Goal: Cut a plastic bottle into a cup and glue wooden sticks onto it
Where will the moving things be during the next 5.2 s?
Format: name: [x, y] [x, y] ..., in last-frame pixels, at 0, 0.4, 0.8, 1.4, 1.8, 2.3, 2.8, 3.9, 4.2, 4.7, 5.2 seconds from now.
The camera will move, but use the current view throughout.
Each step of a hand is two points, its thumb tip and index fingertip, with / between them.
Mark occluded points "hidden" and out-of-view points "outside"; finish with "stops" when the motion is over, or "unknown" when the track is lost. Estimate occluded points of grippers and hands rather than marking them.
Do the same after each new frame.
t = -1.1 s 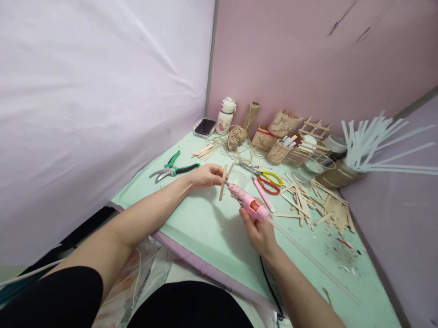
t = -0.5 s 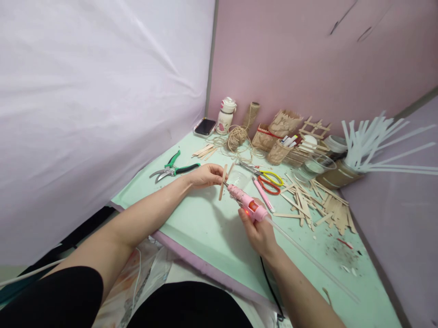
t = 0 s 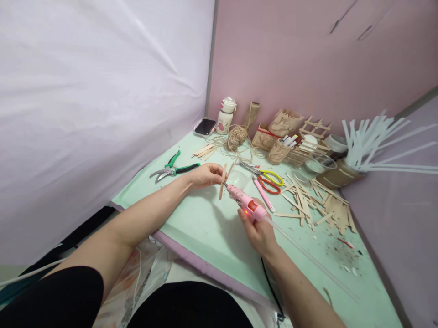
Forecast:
pink hot glue gun: [247, 203] [246, 203] [244, 204] [243, 204] [242, 203] [247, 201] [279, 181] [261, 169] stops
flat wooden craft stick: [222, 181] [222, 181] [221, 177] [219, 172] [218, 172] [218, 167] [224, 172] [231, 170] stops
left hand: [224, 181]/[226, 178] [224, 180]/[225, 176] [222, 175]/[223, 172] [221, 171]/[221, 169] [221, 169]/[220, 167] [220, 162]/[219, 160] [226, 173]/[225, 171] [231, 175]/[231, 173] stops
right hand: [240, 209]/[237, 207] [239, 209]/[238, 210] [238, 210]/[239, 212] [236, 210]/[233, 203] [236, 210]/[233, 199] [238, 207]/[235, 200] [266, 185]/[263, 175] [253, 171]/[249, 171] stops

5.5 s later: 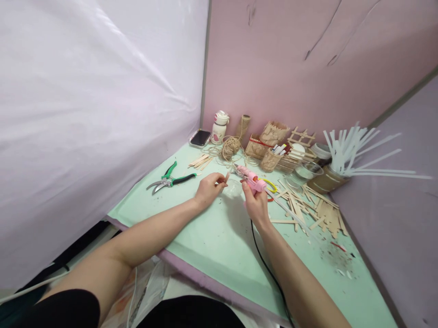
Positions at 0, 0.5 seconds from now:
left hand: [226, 184]/[225, 183] [223, 194]/[221, 186]

